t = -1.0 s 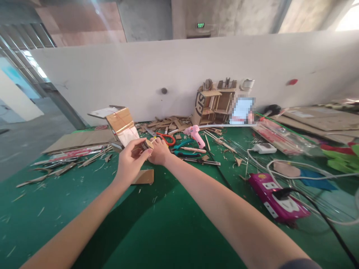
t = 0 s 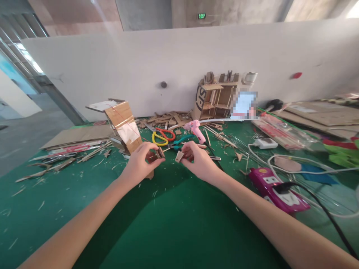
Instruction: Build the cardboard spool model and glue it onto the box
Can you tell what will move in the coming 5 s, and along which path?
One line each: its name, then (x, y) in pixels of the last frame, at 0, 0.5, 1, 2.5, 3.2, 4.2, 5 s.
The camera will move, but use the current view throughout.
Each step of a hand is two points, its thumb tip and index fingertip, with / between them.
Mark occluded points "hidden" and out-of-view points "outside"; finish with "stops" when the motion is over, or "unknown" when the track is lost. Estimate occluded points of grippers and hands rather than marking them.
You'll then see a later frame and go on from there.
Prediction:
cardboard spool on a stick axle: (158, 154) (162, 161) (164, 161) (168, 161) (171, 163) (177, 162) (153, 150)
left hand: (164, 160)/(158, 150) (166, 167)/(165, 158) (169, 168)/(167, 158) (164, 165)/(168, 154) (165, 167)/(171, 157) (179, 165)/(182, 154) (156, 151)/(156, 147)
right hand: (183, 159)/(181, 153) (181, 158)/(176, 156) (180, 158)/(175, 160) (179, 161)/(174, 158) (182, 162)/(175, 160) (188, 164)/(179, 156) (187, 163)/(180, 156)

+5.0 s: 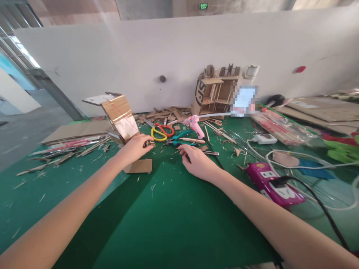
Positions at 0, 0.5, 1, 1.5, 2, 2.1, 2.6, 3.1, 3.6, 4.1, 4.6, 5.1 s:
rectangular cardboard piece: (139, 167) (139, 167) (139, 167) (143, 166) (151, 155) (152, 155) (154, 158) (159, 158) (152, 152) (157, 160) (151, 156) (151, 161)
slim metal utility knife: (210, 153) (210, 153) (210, 153) (210, 153) (210, 153) (210, 153) (190, 141) (179, 145) (180, 146) (180, 153) (173, 155) (177, 152)
left hand: (154, 146)/(154, 141) (152, 146)/(153, 139) (149, 150)/(151, 135) (143, 169)/(134, 167) (154, 155)/(151, 153) (154, 156)/(151, 155) (154, 161)/(150, 153) (155, 162)/(153, 161) (152, 159)/(145, 159) (159, 172)/(147, 169) (151, 162)/(150, 156) (151, 167)/(152, 161)
right hand: (185, 157)/(177, 150) (183, 159)/(176, 151) (190, 147)/(187, 142) (190, 150)/(190, 140) (207, 155)/(204, 153) (205, 156)/(203, 153) (192, 146)/(190, 143) (187, 154)/(181, 143) (186, 153)/(186, 148) (187, 155)/(185, 149) (182, 155)/(179, 145) (159, 135)/(161, 130)

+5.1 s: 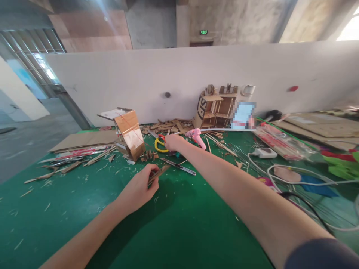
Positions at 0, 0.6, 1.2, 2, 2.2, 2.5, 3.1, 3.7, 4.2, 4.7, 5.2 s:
rectangular cardboard piece: (158, 173) (160, 176) (160, 174) (150, 167) (151, 167) (151, 166) (163, 161) (161, 156) (156, 154) stops
scissors with yellow and red handles: (159, 140) (157, 131) (159, 105) (180, 113) (186, 129) (200, 121) (200, 148) (194, 161) (192, 165) stops
left hand: (157, 179)/(159, 173) (159, 180)/(166, 173) (162, 177)/(163, 169) (154, 166)/(152, 161) (157, 169)/(156, 164) (162, 170)/(162, 165) (171, 160)/(171, 155) (168, 157)/(166, 156) (163, 157)/(160, 162) stops
right hand: (164, 147)/(166, 142) (158, 136)/(162, 132) (153, 113)/(161, 118) (167, 123)/(176, 127) (180, 133)/(179, 141) (194, 121)/(182, 133) (190, 161)/(193, 161) (189, 172)/(199, 172) (189, 175)/(200, 175) (187, 177)/(199, 177) (186, 176)/(199, 177)

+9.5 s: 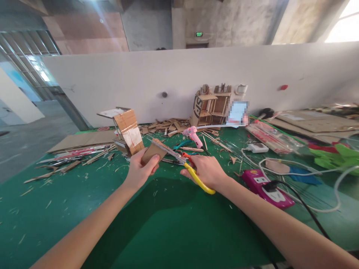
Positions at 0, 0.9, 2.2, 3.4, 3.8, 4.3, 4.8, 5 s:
rectangular cardboard piece: (154, 152) (156, 150) (150, 148) (151, 144) (153, 142) (156, 141) stops
left hand: (160, 155)/(156, 159) (158, 153)/(154, 151) (160, 151)/(155, 145) (158, 151)/(154, 152) (158, 151)/(154, 154) (158, 151)/(154, 160) stops
right hand: (180, 171)/(193, 169) (182, 163)/(196, 169) (177, 168)/(187, 165) (177, 168)/(189, 168) (178, 170)/(191, 170) (180, 170)/(192, 171) (179, 171)/(195, 175) (179, 172)/(196, 176)

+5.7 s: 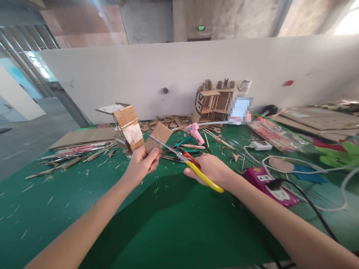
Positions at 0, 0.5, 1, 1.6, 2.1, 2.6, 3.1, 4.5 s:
rectangular cardboard piece: (158, 139) (160, 142) (155, 147) (167, 142) stops
square cardboard offcut: hidden hidden (179, 135) (179, 135) (179, 135) (175, 135) (173, 140) (173, 140)
slim metal utility knife: (173, 158) (173, 158) (173, 158) (173, 158) (173, 158) (173, 158) (173, 158) (186, 159)
scissors with yellow and red handles: (186, 159) (186, 160) (184, 158) (201, 139) (202, 136) (205, 143) (212, 150) (219, 158)
folded cardboard box with white label: (128, 127) (128, 127) (128, 127) (128, 127) (128, 127) (128, 127) (128, 127) (145, 140)
left hand: (161, 148)/(156, 158) (163, 150)/(159, 161) (160, 150)/(156, 157) (169, 142)/(168, 137) (176, 136)/(178, 129) (175, 139)/(173, 130) (118, 107)/(103, 90) (141, 112)/(139, 106)
right hand: (183, 169)/(199, 174) (181, 168)/(197, 173) (180, 167)/(199, 175) (196, 144)/(205, 160) (197, 144)/(211, 153) (205, 152)/(219, 154) (221, 159)/(223, 158) (198, 167)/(196, 165)

